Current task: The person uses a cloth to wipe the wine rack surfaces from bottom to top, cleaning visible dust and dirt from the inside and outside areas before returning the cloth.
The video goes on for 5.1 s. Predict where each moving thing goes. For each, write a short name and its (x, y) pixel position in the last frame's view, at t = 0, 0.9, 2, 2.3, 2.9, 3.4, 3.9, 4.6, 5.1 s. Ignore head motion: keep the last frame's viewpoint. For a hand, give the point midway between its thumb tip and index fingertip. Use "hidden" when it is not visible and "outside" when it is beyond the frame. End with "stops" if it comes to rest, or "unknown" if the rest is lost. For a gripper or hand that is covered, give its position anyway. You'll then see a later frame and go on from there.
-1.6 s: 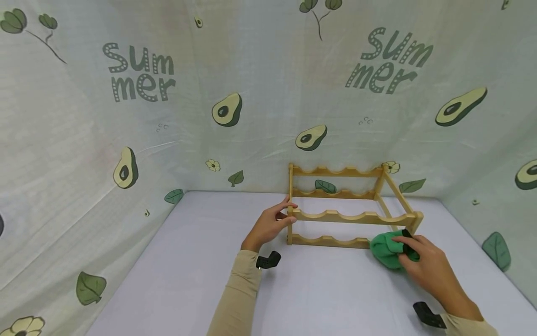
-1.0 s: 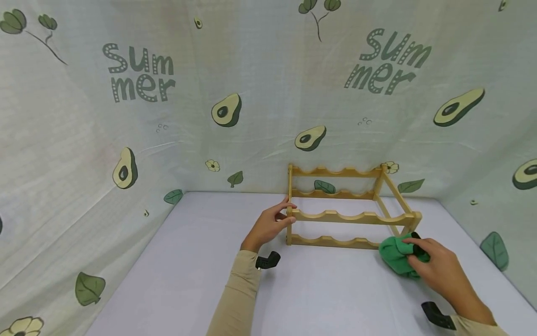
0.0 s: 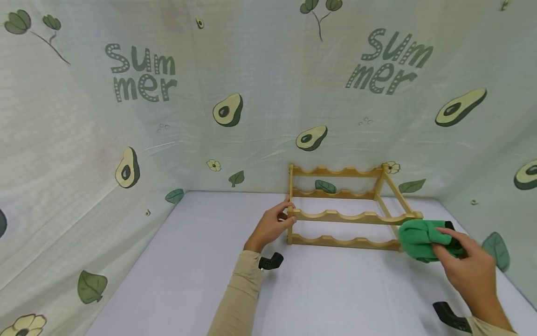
green cloth: (422, 240) (432, 233) (407, 254) (407, 254) (420, 240) (397, 235) (383, 231) (348, 227) (342, 226)
right hand: (446, 239) (454, 240) (422, 256) (424, 253) (441, 240) (417, 235) (400, 234) (361, 229) (352, 229)

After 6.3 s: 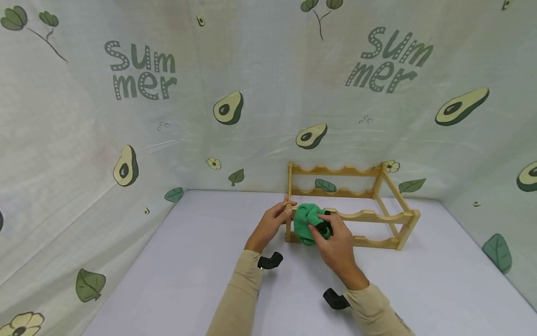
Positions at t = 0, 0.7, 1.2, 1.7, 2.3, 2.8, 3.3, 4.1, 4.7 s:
green cloth: (309, 224) (302, 223) (313, 226) (334, 225) (359, 224) (364, 224) (374, 223) (402, 219) (410, 205)
right hand: (317, 224) (312, 222) (325, 224) (347, 222) (378, 221) (384, 221) (397, 218) (430, 215) (438, 202)

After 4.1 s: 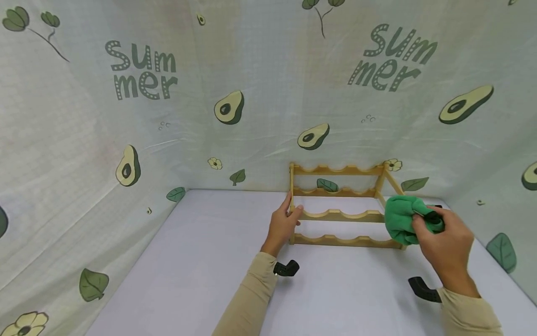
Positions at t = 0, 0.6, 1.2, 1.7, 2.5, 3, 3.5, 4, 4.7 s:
green cloth: (405, 219) (413, 204) (387, 193) (354, 197) (321, 206) (311, 211) (307, 213) stops
wooden wine rack: (351, 205) (349, 209) (352, 218) (353, 224) (354, 229) stops
left hand: (298, 199) (293, 204) (291, 210) (291, 216) (289, 222) (289, 223) (289, 223) (291, 223) (298, 227)
right hand: (434, 215) (442, 202) (402, 183) (360, 187) (321, 198) (310, 204) (304, 207) stops

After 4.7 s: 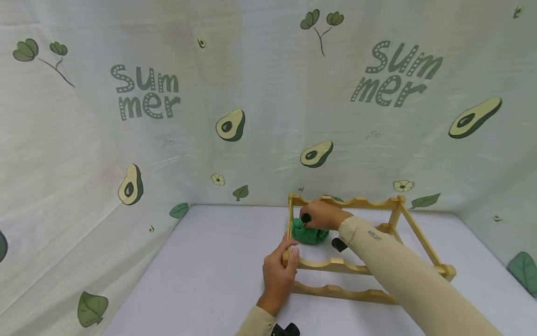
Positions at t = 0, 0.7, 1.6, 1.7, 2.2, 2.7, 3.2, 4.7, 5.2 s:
green cloth: (309, 231) (318, 232) (346, 234) (346, 234) (351, 234) (355, 231) (367, 234) (340, 231) (334, 231)
right hand: (305, 226) (316, 226) (343, 229) (345, 229) (349, 228) (356, 225) (370, 226) (342, 220) (334, 222)

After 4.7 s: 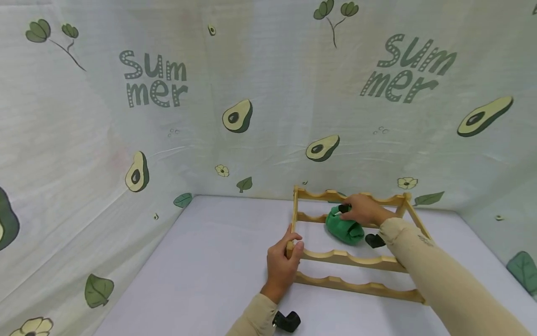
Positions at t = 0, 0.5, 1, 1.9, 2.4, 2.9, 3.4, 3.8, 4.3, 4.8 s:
green cloth: (344, 226) (338, 226) (324, 225) (313, 222) (323, 224) (336, 226) (353, 229) (367, 231) (382, 232) (385, 232)
right hand: (346, 215) (338, 217) (325, 216) (316, 217) (326, 218) (339, 220) (355, 222) (372, 223) (390, 224) (391, 221)

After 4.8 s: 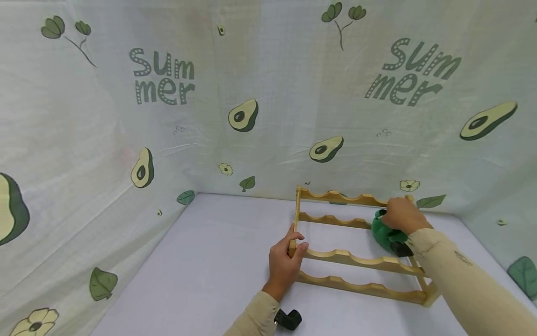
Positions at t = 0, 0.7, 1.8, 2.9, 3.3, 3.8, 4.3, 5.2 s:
green cloth: (387, 232) (388, 216) (388, 207) (381, 205) (378, 204) (369, 203) (348, 201) (322, 198)
right hand: (393, 222) (401, 207) (398, 193) (389, 189) (388, 189) (380, 188) (359, 188) (332, 189)

